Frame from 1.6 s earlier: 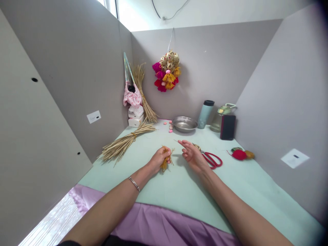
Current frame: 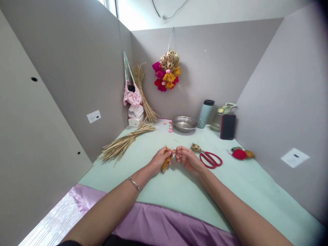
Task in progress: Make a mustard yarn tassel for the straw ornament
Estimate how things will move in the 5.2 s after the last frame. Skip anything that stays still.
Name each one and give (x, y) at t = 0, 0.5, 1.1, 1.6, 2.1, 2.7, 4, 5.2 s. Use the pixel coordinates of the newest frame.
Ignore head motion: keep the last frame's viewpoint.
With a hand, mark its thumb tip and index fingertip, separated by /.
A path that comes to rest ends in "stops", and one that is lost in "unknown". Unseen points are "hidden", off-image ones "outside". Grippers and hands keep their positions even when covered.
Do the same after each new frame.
left hand: (174, 151)/(171, 153) (176, 152)/(172, 154) (177, 155)/(175, 158) (176, 154)/(174, 156) (180, 159)/(178, 160) (175, 153)/(173, 153) (175, 153)/(174, 153) (174, 154)/(173, 156)
right hand: (178, 152)/(178, 151) (180, 147)/(179, 149) (177, 151)/(177, 156) (184, 143)/(181, 146) (177, 149)/(176, 152) (175, 152)/(178, 159) (177, 149)/(178, 159) (174, 155)/(175, 159)

